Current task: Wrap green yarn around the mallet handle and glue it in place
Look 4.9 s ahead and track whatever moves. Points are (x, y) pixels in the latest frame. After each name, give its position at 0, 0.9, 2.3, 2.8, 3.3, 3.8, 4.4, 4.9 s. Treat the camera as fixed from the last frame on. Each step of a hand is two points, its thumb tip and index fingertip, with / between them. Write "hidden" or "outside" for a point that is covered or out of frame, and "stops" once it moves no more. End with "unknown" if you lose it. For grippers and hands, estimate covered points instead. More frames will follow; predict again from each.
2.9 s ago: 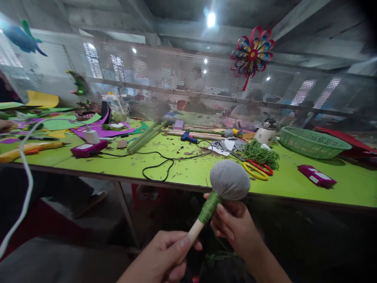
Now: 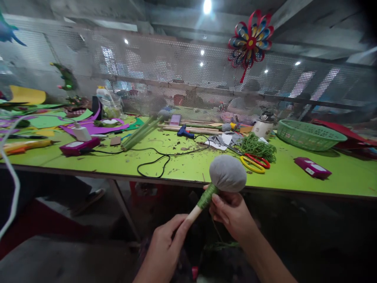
left hand: (195, 222)/(198, 229) (190, 228)/(200, 239) (193, 227)/(204, 243) (192, 227)/(201, 244) (190, 221)/(192, 234) (193, 227)/(192, 222) (198, 231)/(199, 232) (195, 228)/(201, 238)

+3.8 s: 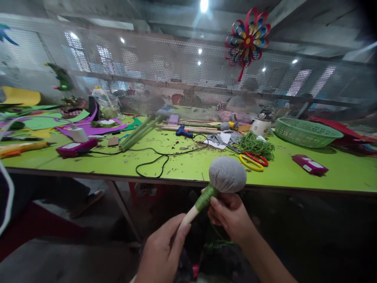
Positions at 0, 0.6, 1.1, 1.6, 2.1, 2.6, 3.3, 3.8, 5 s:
left hand: (192, 226)/(192, 221) (198, 230)/(198, 231) (195, 227)/(201, 237) (192, 230)/(202, 251) (190, 226)/(203, 248) (192, 228)/(198, 235) (192, 232)/(197, 246) (195, 230)/(195, 233) (190, 226)/(193, 236)

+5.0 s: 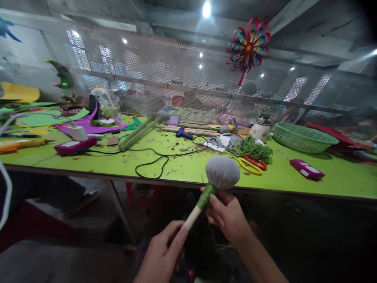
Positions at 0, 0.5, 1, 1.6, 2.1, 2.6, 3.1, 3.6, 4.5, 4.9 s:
left hand: (190, 228)/(192, 239) (187, 234)/(197, 258) (189, 235)/(200, 256) (190, 233)/(200, 253) (187, 229)/(191, 236) (191, 230)/(190, 227) (189, 231)/(193, 237) (189, 235)/(198, 264) (191, 234)/(196, 251) (189, 232)/(190, 232)

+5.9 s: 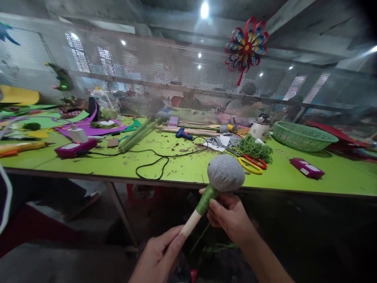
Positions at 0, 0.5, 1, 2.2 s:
left hand: (189, 236)/(193, 241) (192, 234)/(194, 236) (191, 237)/(200, 253) unknown
right hand: (209, 201)/(202, 193) (209, 198)/(202, 193) (211, 205)/(203, 197) (218, 202)/(208, 192)

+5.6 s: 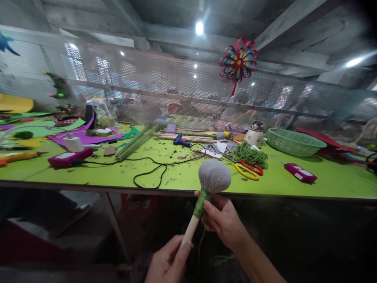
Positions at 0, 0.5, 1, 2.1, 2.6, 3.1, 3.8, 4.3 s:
left hand: (194, 242)/(195, 251) (189, 238)/(189, 257) (191, 238)/(193, 264) unknown

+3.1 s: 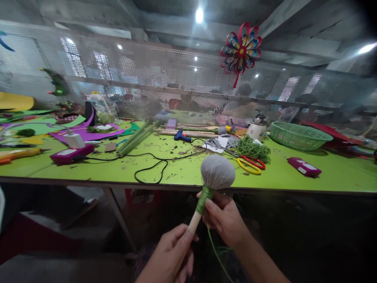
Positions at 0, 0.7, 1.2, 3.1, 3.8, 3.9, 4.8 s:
left hand: (193, 228)/(198, 245) (187, 237)/(190, 251) (188, 242)/(200, 273) unknown

